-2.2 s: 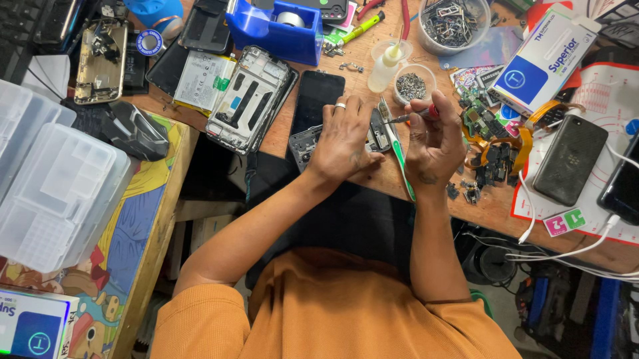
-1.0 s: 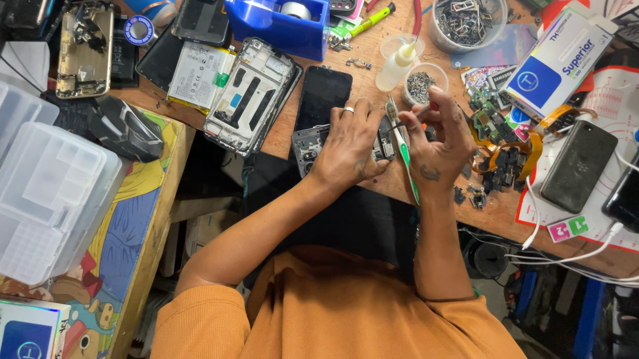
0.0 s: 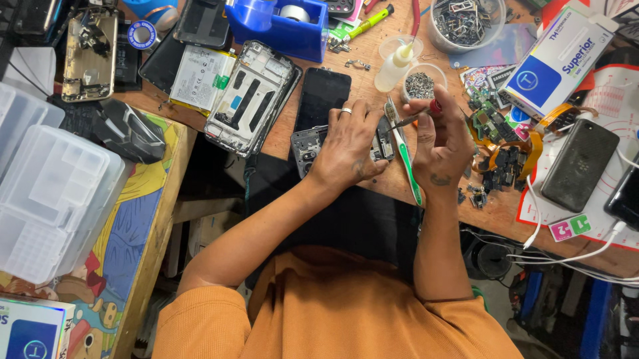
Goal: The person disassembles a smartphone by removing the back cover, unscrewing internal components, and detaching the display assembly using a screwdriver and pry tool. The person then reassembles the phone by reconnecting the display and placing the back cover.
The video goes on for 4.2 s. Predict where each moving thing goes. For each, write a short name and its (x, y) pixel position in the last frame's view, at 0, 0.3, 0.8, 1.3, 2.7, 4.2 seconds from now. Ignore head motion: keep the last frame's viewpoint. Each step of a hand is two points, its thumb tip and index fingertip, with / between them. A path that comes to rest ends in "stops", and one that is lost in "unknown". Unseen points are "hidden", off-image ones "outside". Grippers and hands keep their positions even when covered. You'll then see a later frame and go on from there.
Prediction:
right hand: (417, 116)/(434, 91) (416, 115)/(434, 91) (423, 114)/(441, 90) (418, 118)/(438, 97) (400, 116)/(425, 97) (407, 120)/(424, 95)

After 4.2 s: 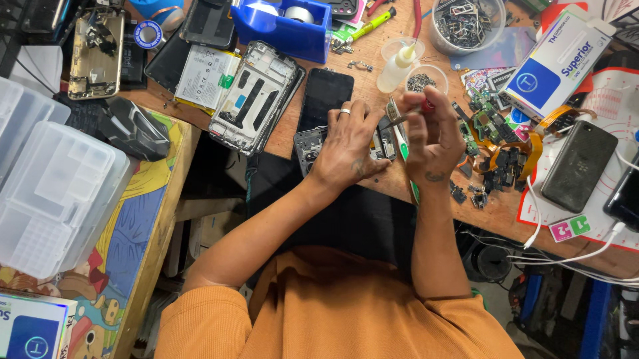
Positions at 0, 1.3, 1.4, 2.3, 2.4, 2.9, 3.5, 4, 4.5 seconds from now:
red-capped precision screwdriver: (409, 114) (428, 116) (427, 118) (425, 121) (435, 121) (494, 114) (493, 115) (465, 115) (419, 113)
left hand: (386, 167)/(384, 112) (384, 132)/(382, 126) (383, 129)/(383, 128) (372, 126)/(386, 110) (377, 116)/(388, 107) (421, 105)/(424, 102) (427, 104)/(439, 98) (399, 162)/(386, 110) (397, 169)/(379, 120)
right hand: (410, 119)/(427, 95) (431, 116)/(464, 95) (427, 119)/(456, 98) (431, 122)/(454, 101) (441, 121)/(467, 102) (504, 118)/(553, 106) (503, 122)/(548, 111) (472, 118)/(507, 103) (418, 112)/(440, 92)

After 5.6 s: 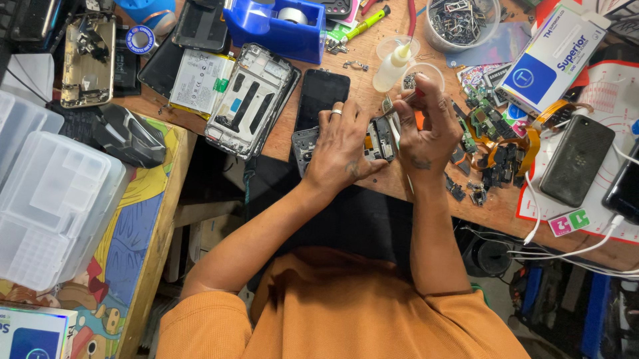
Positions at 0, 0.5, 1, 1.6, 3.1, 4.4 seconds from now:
left hand: (386, 168)/(371, 119) (383, 168)/(368, 122) (382, 169)/(368, 121) (382, 171)/(369, 120) (387, 150)/(378, 115) (388, 152)/(380, 116)
right hand: (396, 102)/(417, 79) (402, 104)/(418, 80) (396, 107)/(423, 82) (402, 111)/(427, 84) (402, 107)/(433, 83) (407, 106)/(428, 82)

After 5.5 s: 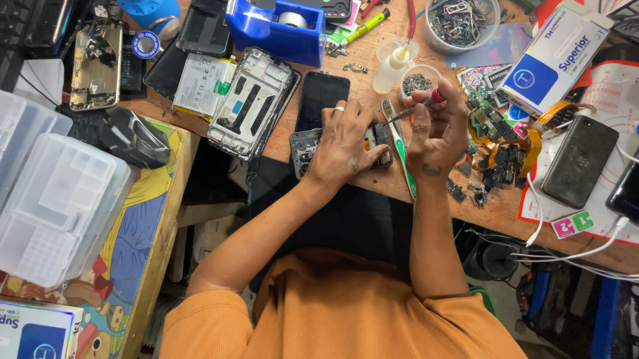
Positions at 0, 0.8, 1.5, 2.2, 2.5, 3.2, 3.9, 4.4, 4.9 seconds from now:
red-capped precision screwdriver: (414, 108) (456, 110) (424, 112) (405, 111) (407, 111) (399, 110) (413, 113) (418, 116) (421, 121)
left hand: (386, 152)/(376, 119) (394, 121)/(392, 121) (374, 114)/(382, 108) (371, 125)/(371, 117) (370, 125)/(370, 120) (371, 126)/(369, 122) (379, 131)/(377, 124) (374, 129)/(377, 125) (375, 131)/(378, 119)
right hand: (418, 106)/(441, 84) (469, 114)/(508, 94) (439, 112)/(468, 94) (413, 110)/(432, 91) (413, 112)/(432, 92) (395, 114)/(419, 90) (422, 114)/(448, 94) (428, 117)/(454, 99) (429, 120)/(455, 104)

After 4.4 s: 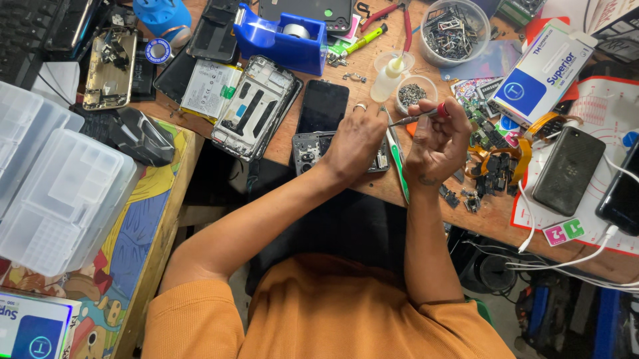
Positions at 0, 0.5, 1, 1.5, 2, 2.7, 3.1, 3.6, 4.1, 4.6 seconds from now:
red-capped precision screwdriver: (416, 118) (419, 122) (410, 121) (409, 120) (404, 119) (414, 122) (411, 123) (440, 124) (455, 126) (406, 119)
left hand: (374, 130)/(377, 127) (376, 134)/(379, 122) (371, 135)/(380, 121) (361, 135)/(372, 122) (359, 140)/(369, 126) (366, 137)/(377, 129) (377, 129)/(383, 117) (398, 114)/(400, 105) (394, 105)/(402, 99) (345, 193)/(338, 129)
right hand: (425, 118)/(450, 101) (427, 122)/(451, 105) (412, 121)/(429, 102) (413, 122)/(433, 104) (406, 121)/(425, 103) (422, 120)/(442, 102) (417, 121)/(432, 103) (450, 124)/(475, 109) (464, 129)/(495, 116) (408, 124)/(428, 119)

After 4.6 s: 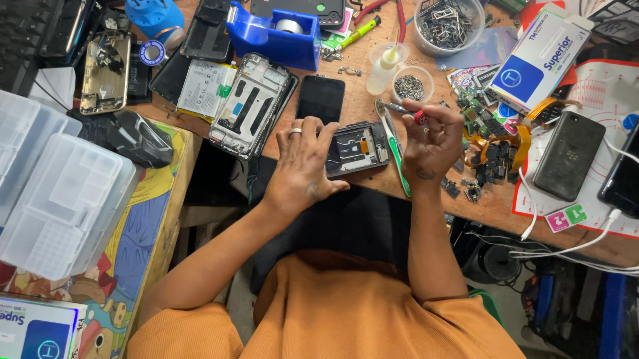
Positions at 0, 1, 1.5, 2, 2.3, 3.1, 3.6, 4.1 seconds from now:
red-capped precision screwdriver: (403, 111) (352, 107) (352, 107) (352, 107) (352, 107) (393, 107) (386, 106) (393, 119)
opened dark smartphone with camera lenses: (339, 151) (334, 142) (339, 135) (332, 126) (329, 134) (332, 145) (332, 151) (333, 156)
left hand: (346, 189)/(336, 124) (328, 172)/(316, 103) (332, 169)/(291, 79) (323, 140)/(308, 83) (297, 111)/(332, 97) (301, 105)/(335, 84) (310, 112)/(340, 92) (328, 118)/(352, 99)
right hand: (406, 116)/(426, 110) (347, 174)/(358, 110) (355, 168)/(367, 107) (337, 175)/(357, 121) (369, 138)/(382, 113) (414, 117)/(408, 104) (406, 116)/(401, 102) (392, 123)/(396, 117)

